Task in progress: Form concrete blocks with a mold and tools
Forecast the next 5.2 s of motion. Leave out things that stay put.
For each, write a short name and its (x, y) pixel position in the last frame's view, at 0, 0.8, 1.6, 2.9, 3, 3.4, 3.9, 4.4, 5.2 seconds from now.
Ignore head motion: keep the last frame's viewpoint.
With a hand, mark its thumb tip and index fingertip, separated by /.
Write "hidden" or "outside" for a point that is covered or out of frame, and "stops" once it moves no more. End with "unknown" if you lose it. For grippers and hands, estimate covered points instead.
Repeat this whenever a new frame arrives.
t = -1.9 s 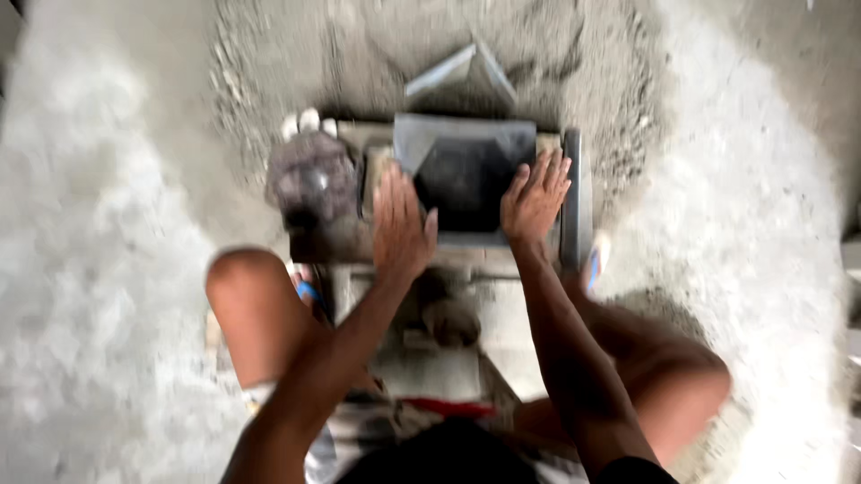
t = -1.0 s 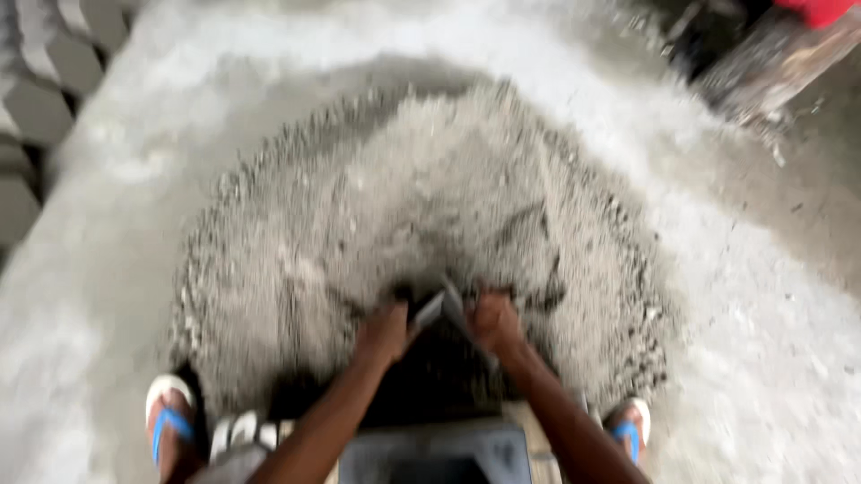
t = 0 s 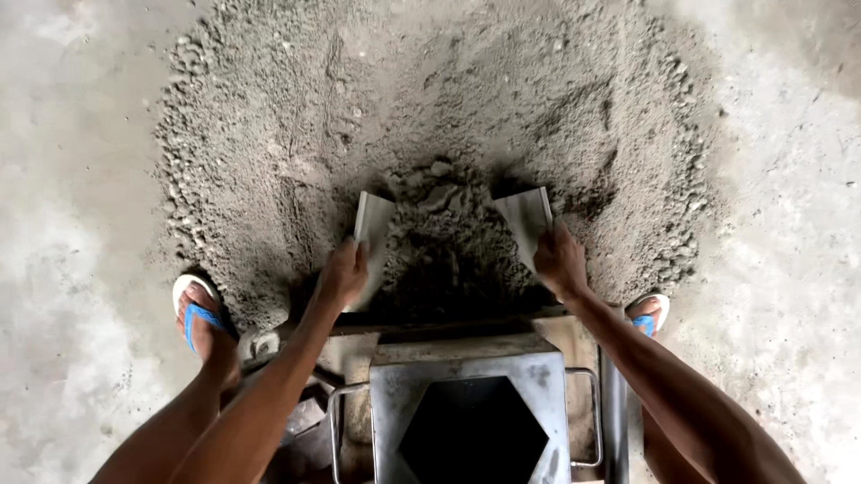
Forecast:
flat metal scraper plate: (370, 242) (377, 270) (413, 407) (413, 477) (427, 473) outside (395, 416) (450, 223) hidden
flat metal scraper plate: (527, 226) (562, 225) (453, 415) (533, 415) (495, 410) outside (491, 363) (507, 229) hidden
left hand: (363, 248)/(362, 261) (387, 284)/(389, 288) (403, 436)/(388, 390) outside/(405, 449) outside/(429, 447) outside/(454, 452) (394, 445)/(379, 404) (412, 242)/(419, 216) outside
right hand: (544, 235)/(549, 243) (551, 247)/(542, 259) (497, 429)/(448, 404) outside/(555, 468) outside/(509, 423) outside (523, 347)/(540, 318) (546, 253)/(546, 258) outside

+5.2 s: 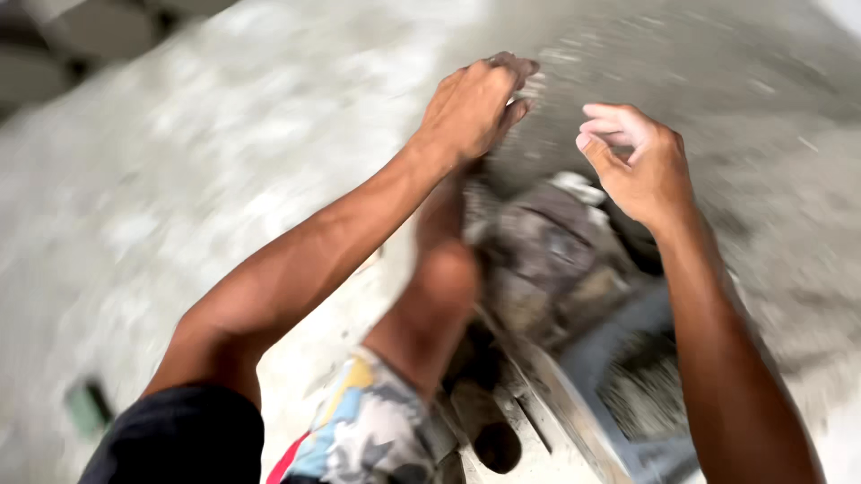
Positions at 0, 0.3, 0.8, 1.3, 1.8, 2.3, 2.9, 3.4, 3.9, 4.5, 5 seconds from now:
wooden hexagonal tamper: hidden (332, 232) (360, 182) (696, 387) (660, 377) (655, 383) (643, 375) (653, 380) (649, 381) (569, 191) (333, 241)
steel pipe: hidden hidden hidden (666, 450) (715, 483) (679, 468) outside (632, 443) (684, 438) (684, 442) (684, 445)
left hand: (521, 104)/(532, 73) (363, 220)/(349, 186) (362, 179)/(354, 161) (713, 434)/(736, 391) (681, 451)/(700, 394) (610, 347)/(644, 345) (609, 352)/(653, 334) (610, 349)/(645, 338) (634, 397)/(673, 368) (562, 203)/(578, 129) (349, 233)/(324, 210)
right hand: (585, 138)/(585, 115) (362, 200)/(353, 179) (637, 262)/(634, 248) (672, 432)/(701, 443) (732, 473)/(730, 475) (693, 451)/(669, 441) (788, 483)/outside (670, 430)/(619, 449) (679, 467)/(709, 455) (609, 217)/(633, 145) (451, 178)/(438, 153)

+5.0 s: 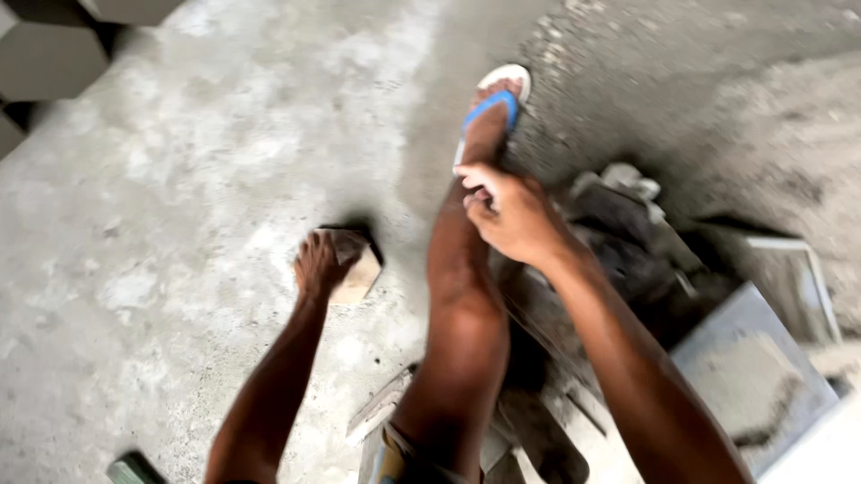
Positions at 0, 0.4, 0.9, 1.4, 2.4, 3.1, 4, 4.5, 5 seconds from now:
wooden hexagonal tamper: (344, 265) hidden hidden hidden hidden (397, 284) stops
wide shiny metal scraper plate: hidden hidden outside outside outside outside (751, 364) (820, 440) (712, 376)
left hand: (360, 255)/(328, 234) outside outside outside outside (794, 389)/(792, 333) (751, 339)/(781, 300) (783, 359)/(800, 316) (749, 354)/(777, 315)
right hand: (478, 202)/(457, 172) outside outside outside outside outside (804, 363)/outside (841, 451)/(857, 467) (744, 402)/(812, 403)

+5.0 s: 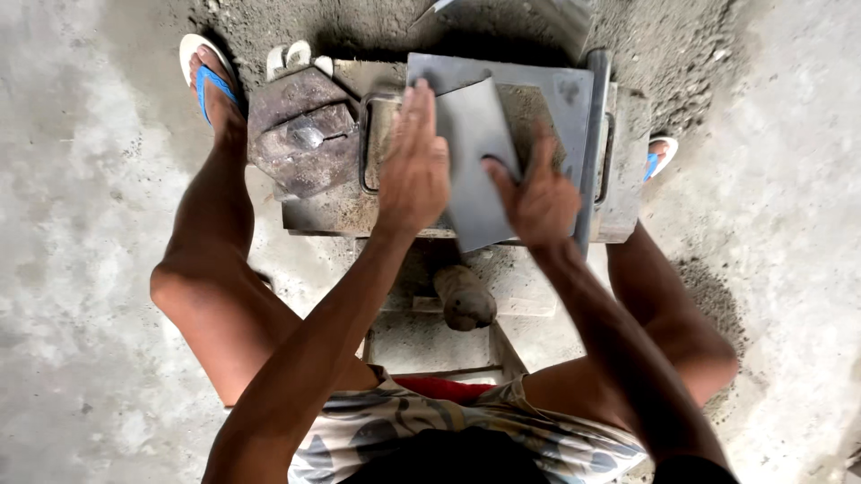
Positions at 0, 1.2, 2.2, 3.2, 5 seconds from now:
steel pipe: (591, 151) (591, 151) (591, 151) (629, 151) (574, 211)
wide shiny metal scraper plate: (482, 164) outside (720, 398) stops
dark metal hexagonal press plate: (305, 134) (305, 134) (320, 140) (482, 158) (489, 151)
left hand: (433, 137)/(424, 88) (847, 236)/outside (397, 88)/(368, 95) (532, 180)/(522, 134) (497, 224)/(470, 119)
right hand: (484, 170)/(545, 120) (808, 254)/(784, 258) (585, 168)/(586, 152) (620, 188)/(628, 184) (551, 165)/(531, 193)

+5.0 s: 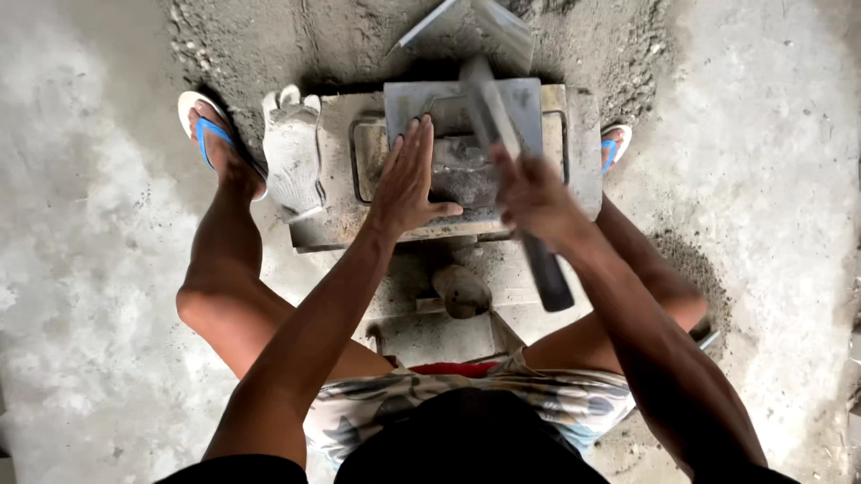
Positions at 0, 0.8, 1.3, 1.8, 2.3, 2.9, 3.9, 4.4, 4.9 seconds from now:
steel mold with hexagonal cavity: (464, 151) (464, 151) (464, 151) (464, 151) (452, 175) (470, 192) (491, 296) (456, 287) (409, 287)
steel pipe: (517, 186) (509, 261) (492, 212) (495, 225) (595, 153) (580, 170) stops
dark metal hexagonal press plate: (457, 155) (467, 162) (468, 151) (466, 152) (457, 172) (471, 196) (491, 314) (479, 360) (483, 317)
left hand: (470, 214)/(433, 128) (471, 223)/(432, 132) (478, 217)/(431, 129) (480, 215)/(432, 126) (363, 120)/(357, 128) (360, 155)/(360, 171) (382, 271)/(387, 292) (384, 279)/(386, 285) (496, 333)/(496, 293)
right hand: (500, 155)/(491, 182) (499, 222)/(491, 259) (473, 188)/(480, 217) (481, 205)/(483, 233) (579, 151)/(601, 150) (553, 132)/(550, 131) (562, 262)/(560, 271) (532, 270)/(528, 269) (508, 330)/(498, 299)

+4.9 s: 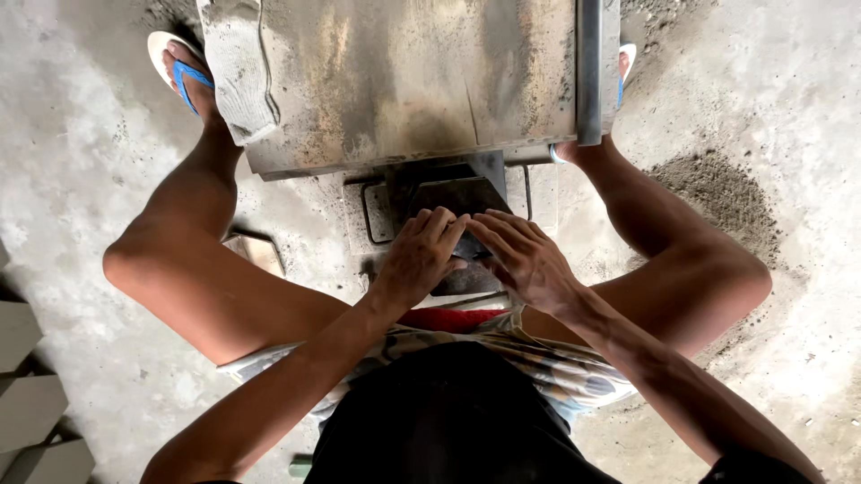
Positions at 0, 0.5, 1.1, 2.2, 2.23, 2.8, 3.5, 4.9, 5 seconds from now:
dark metal hexagonal press plate: (460, 249) (406, 178) (246, 68) (251, 74) (251, 74) (251, 74) (251, 74) hidden hidden
hexagonal concrete block: (455, 195) (455, 195) (455, 195) (265, 2) outside hidden hidden outside outside
left hand: (467, 265)/(466, 219) (418, 215)/(403, 162) (277, 87)/(223, 33) outside outside unknown
right hand: (478, 261)/(464, 225) (410, 200)/(382, 161) (281, 76)/(253, 29) outside outside unknown

